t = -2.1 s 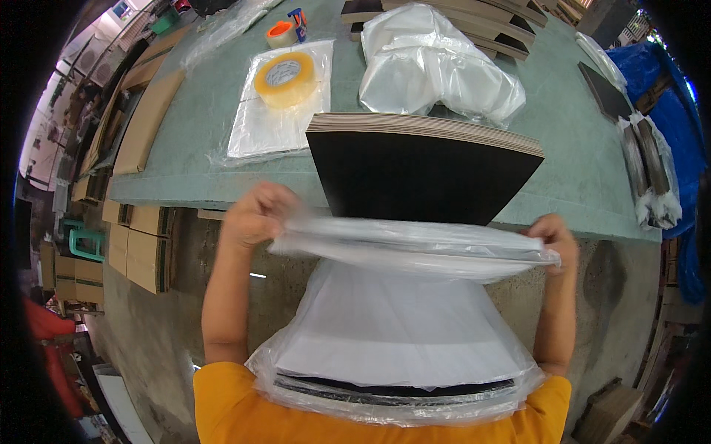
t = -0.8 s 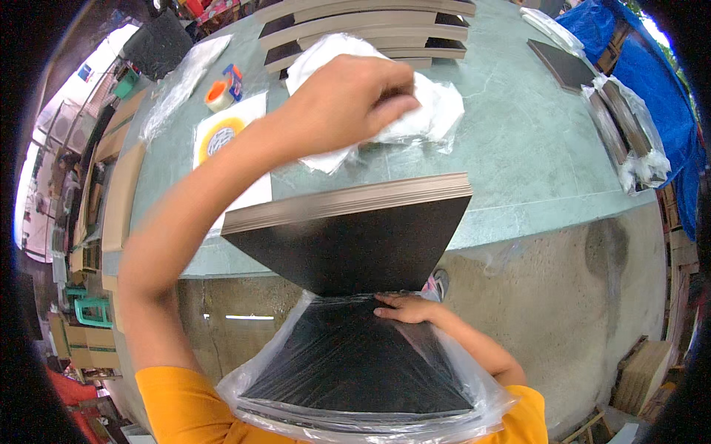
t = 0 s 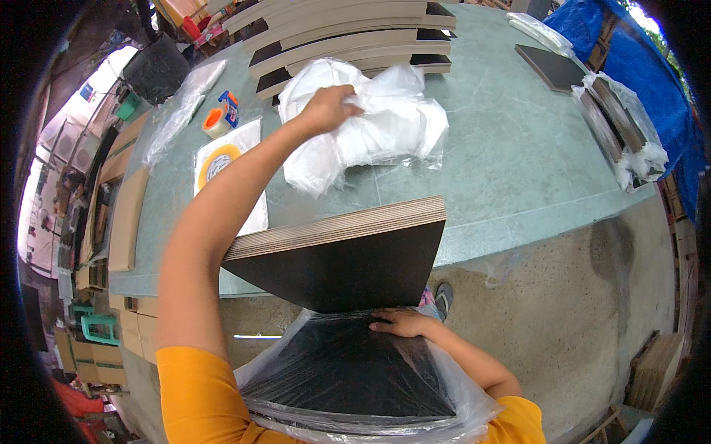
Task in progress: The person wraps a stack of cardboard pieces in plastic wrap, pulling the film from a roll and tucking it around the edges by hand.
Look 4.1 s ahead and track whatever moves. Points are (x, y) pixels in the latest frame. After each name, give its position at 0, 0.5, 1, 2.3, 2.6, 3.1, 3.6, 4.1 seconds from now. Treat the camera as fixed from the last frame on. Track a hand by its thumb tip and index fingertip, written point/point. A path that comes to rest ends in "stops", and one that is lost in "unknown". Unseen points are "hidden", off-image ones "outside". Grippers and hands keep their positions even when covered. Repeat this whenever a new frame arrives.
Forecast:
black and white cardboard panel: (350, 371) (348, 398) stops
clear plastic bag: (350, 371) (348, 398) stops
bunch of clear plastic bags: (372, 105) (318, 227) (323, 296) (314, 309) (253, 337) (328, 362) (354, 330) (266, 306)
left hand: (361, 115)/(352, 92) (309, 326)/(316, 306) (259, 285)/(273, 272) (305, 316)/(300, 309) (234, 331)/(215, 317) (312, 332)/(314, 332) (306, 376)/(303, 373) (199, 272)/(186, 247)
right hand: (372, 328)/(376, 314) (396, 345)/(384, 325) (409, 301)/(382, 301) (395, 299)/(392, 309) (358, 348)/(353, 335) (369, 344)/(364, 351) (428, 332)/(438, 316) (439, 275)/(420, 244)

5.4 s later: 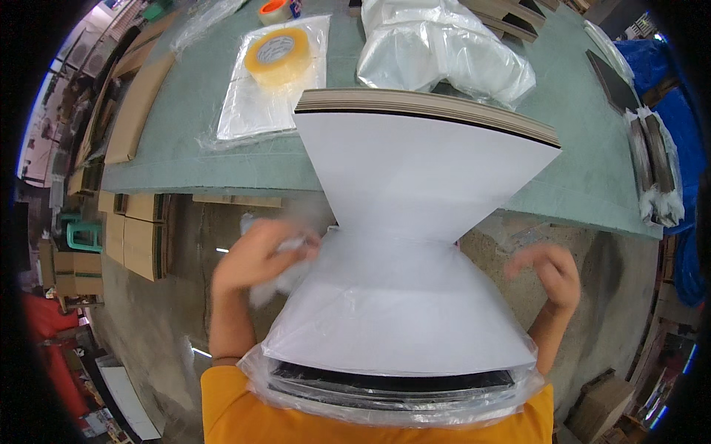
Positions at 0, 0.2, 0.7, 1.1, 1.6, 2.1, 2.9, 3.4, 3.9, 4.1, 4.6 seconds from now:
black and white cardboard panel: (398, 305) (394, 325) (408, 335) stops
bunch of clear plastic bags: (280, 266) (269, 258) (419, 224) (409, 238) (404, 231) (431, 236) (378, 204) (394, 232) (363, 303) (398, 232) (367, 164)
left hand: (308, 270)/(315, 253) (378, 310)/(384, 298) (398, 212)/(404, 144) (379, 234)/(392, 174) (388, 215)/(388, 158) (408, 244)/(424, 227) (249, 156)/(242, 150) (429, 252)/(424, 243) (327, 326)/(357, 293) (328, 267)/(335, 250) (252, 136)/(244, 89)
right hand: (529, 293)/(503, 281) (418, 314)/(402, 283) (443, 238)/(445, 204) (501, 215)/(497, 186) (444, 287)/(431, 239) (462, 223)/(456, 225) (526, 217)/(519, 228) (477, 235)/(473, 192) (476, 325)/(471, 311) (502, 276)/(501, 260) (562, 189)/(577, 135)

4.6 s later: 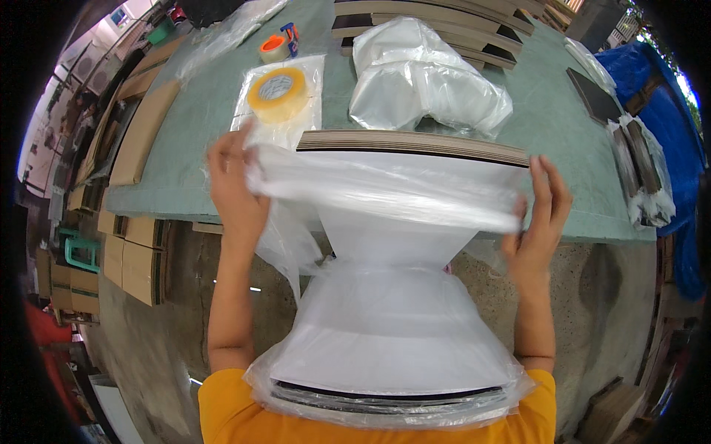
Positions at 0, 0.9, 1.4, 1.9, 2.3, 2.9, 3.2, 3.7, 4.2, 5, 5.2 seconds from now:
black and white cardboard panel: (402, 202) (393, 314) (413, 315) (387, 341) (396, 343) stops
bunch of clear plastic bags: (361, 194) (304, 277) (294, 270) (296, 262) (386, 248) (410, 253) (377, 257) (387, 261) (342, 216) (440, 293) (398, 274)
left hand: (264, 168)/(260, 128) (328, 260)/(330, 253) (311, 297)/(318, 278) (386, 272)/(388, 265) (374, 220)/(356, 155) (353, 236)/(352, 228) (339, 221)/(344, 199) (342, 213)/(331, 219) (261, 173)/(253, 170) (362, 316)/(377, 303) (339, 316)/(348, 305)
right hand: (533, 207)/(539, 158) (475, 268)/(473, 265) (414, 414)/(395, 391) (407, 294)/(415, 284) (436, 297)/(423, 267) (501, 231)/(492, 233) (458, 247)/(453, 250) (463, 245)/(460, 248) (452, 259)/(456, 263) (540, 311)/(518, 303) (477, 299)/(480, 283)

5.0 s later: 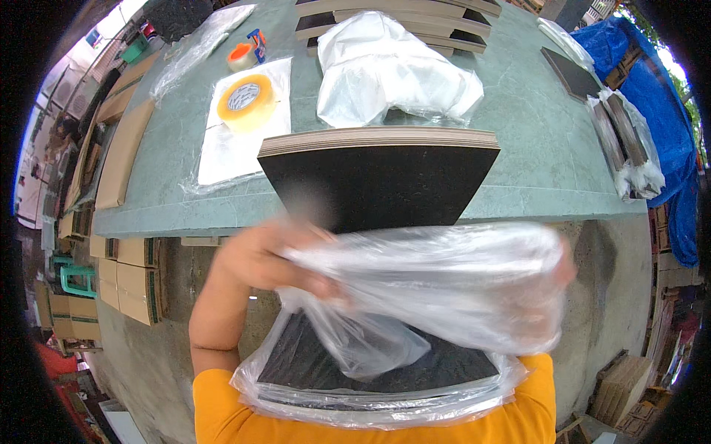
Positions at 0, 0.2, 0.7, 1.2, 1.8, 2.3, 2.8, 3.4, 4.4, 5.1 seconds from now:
black and white cardboard panel: (378, 189) (378, 189) (378, 189) (366, 205) (371, 268) (366, 306) (368, 334) stops
bunch of clear plastic bags: (411, 286) (374, 272) (323, 207) (261, 247) (254, 265) (259, 285) (372, 254) (373, 258) (392, 253) (430, 262)
left hand: (334, 318)/(349, 305) (320, 320)/(328, 308) (223, 177)/(211, 134) (247, 232)/(256, 202) (276, 270)/(294, 255) (269, 345)/(294, 337) (391, 249)/(398, 227) (379, 254)/(371, 177) (305, 212)/(303, 224) (400, 276)/(401, 263)
right hand: (521, 292)/(497, 287) (460, 285)/(461, 269) (486, 199)/(489, 163) (509, 228)/(516, 215) (465, 247)/(453, 239) (512, 300)/(475, 297) (367, 279)/(368, 267) (397, 283)/(378, 260) (458, 228)/(447, 227) (428, 250)/(435, 221)

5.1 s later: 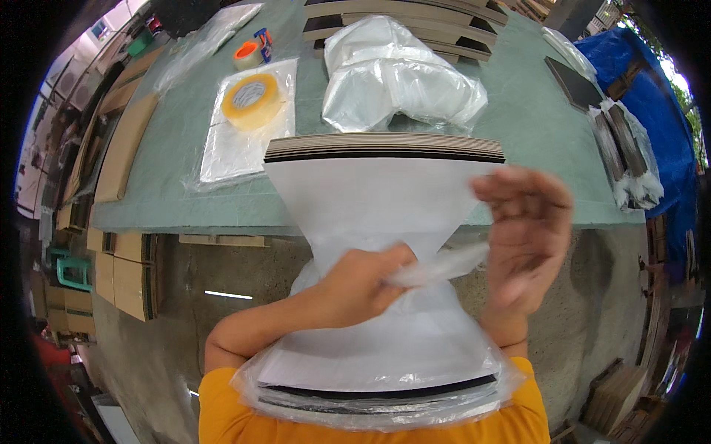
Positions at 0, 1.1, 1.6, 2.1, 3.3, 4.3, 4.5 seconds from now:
black and white cardboard panel: (380, 205) (380, 205) (380, 205) (377, 203) (369, 324) (349, 322) (346, 322)
bunch of clear plastic bags: (439, 266) (346, 288) (362, 251) (380, 206) (371, 326) (348, 323) (345, 322)
bunch of clear plastic bags: hidden hidden hidden hidden hidden (407, 72) (398, 54)
left hand: (407, 279)/(409, 266) (307, 243)/(321, 225) (277, 281)/(273, 268) (247, 208)/(271, 162) (328, 372)/(355, 367) (415, 61)/(412, 53) (410, 25)/(398, 18)
right hand: (438, 254)/(447, 226) (423, 381)/(431, 357) (455, 292)/(449, 282) (523, 201)/(514, 164) (411, 357)/(372, 335) unknown

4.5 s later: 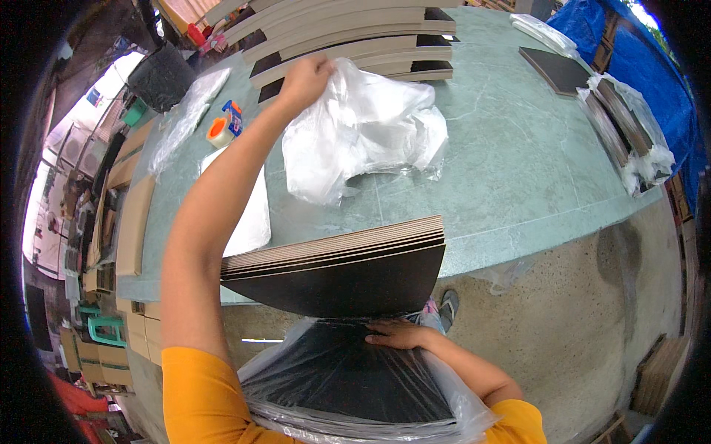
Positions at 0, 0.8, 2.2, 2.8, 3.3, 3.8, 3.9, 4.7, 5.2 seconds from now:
black and white cardboard panel: (350, 375) (347, 408) stops
bunch of clear plastic bags: (350, 375) (347, 408) stops
bunch of clear plastic bags: (342, 111) (302, 323) (331, 319) (314, 318) (330, 318) (339, 324) (314, 331) (275, 338) (278, 336)
left hand: (344, 77)/(333, 71) (327, 360)/(320, 349) (314, 325)/(317, 317) (264, 325)/(246, 321) (363, 358)/(355, 307) (225, 322)/(230, 326) (206, 320)/(203, 318) (366, 352)/(356, 339) (341, 349)/(317, 329)
right hand: (367, 342)/(370, 325) (363, 371)/(363, 356) (404, 337)/(383, 327) (382, 344)/(375, 331) (368, 330)/(370, 329) (484, 276)/(475, 263) (435, 313)/(426, 294) (367, 334)/(366, 335) (350, 331)/(346, 326)

